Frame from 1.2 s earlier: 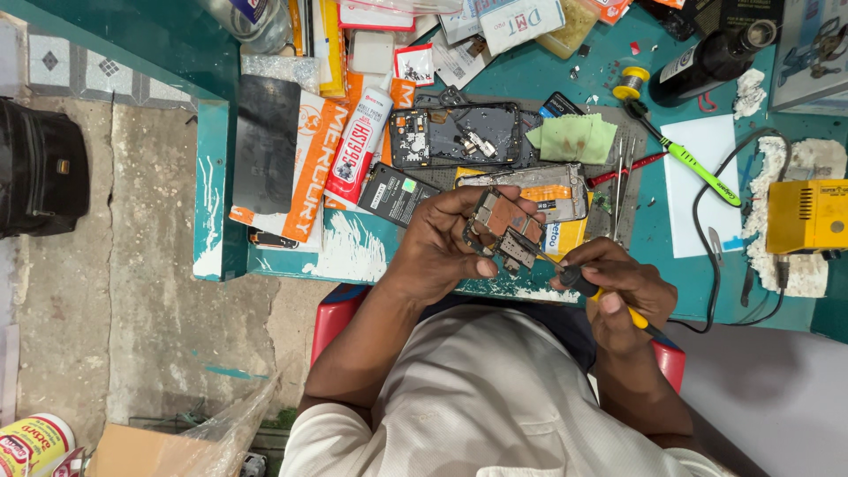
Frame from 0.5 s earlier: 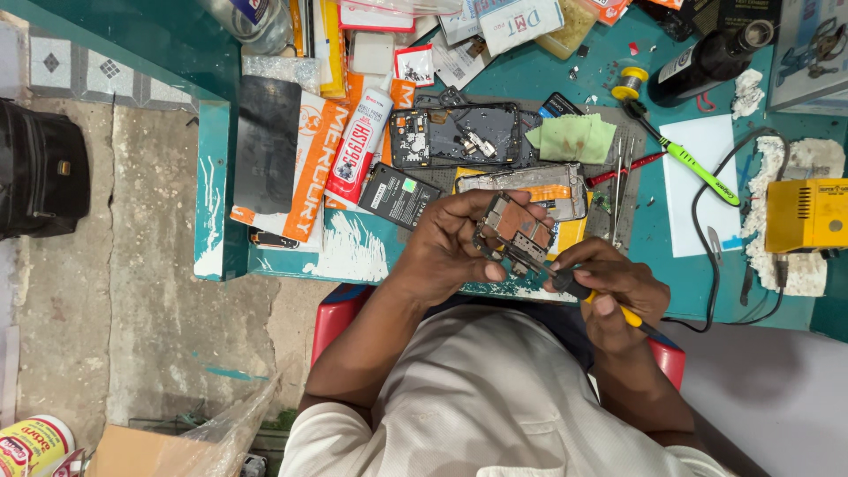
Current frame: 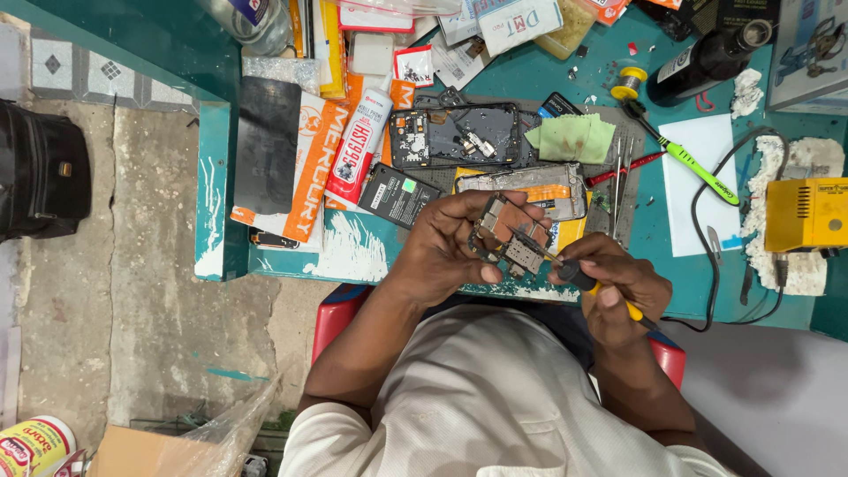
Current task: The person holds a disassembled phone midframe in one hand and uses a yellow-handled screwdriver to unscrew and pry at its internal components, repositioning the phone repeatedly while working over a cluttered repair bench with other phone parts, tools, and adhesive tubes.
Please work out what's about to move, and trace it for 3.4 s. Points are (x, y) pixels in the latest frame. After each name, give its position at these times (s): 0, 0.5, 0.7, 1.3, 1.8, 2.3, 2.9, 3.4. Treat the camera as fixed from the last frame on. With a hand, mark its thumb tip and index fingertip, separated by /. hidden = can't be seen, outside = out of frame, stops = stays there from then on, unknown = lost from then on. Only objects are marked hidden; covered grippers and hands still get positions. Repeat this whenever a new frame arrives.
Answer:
phone circuit board with copper shielding: (510, 233) (505, 226) (505, 226) (486, 171) (487, 182) (512, 193) (525, 212) (526, 211)
yellow and black handled pointed tool: (587, 284) (592, 288) (591, 293) (624, 283) (622, 280) (617, 268) (600, 268) (603, 265)
left hand: (500, 281)/(520, 196) (493, 273)/(511, 198) (491, 271)/(509, 192) (482, 183)/(492, 159) (495, 203)/(494, 174) (500, 217)/(495, 169) (501, 244)/(502, 196) (503, 245)/(506, 197)
right hand: (606, 293)/(584, 266) (613, 298)/(592, 271) (613, 304)/(591, 278) (656, 302)/(627, 269) (654, 298)/(627, 266) (634, 283)/(620, 249) (598, 275)/(599, 252) (605, 274)/(604, 247)

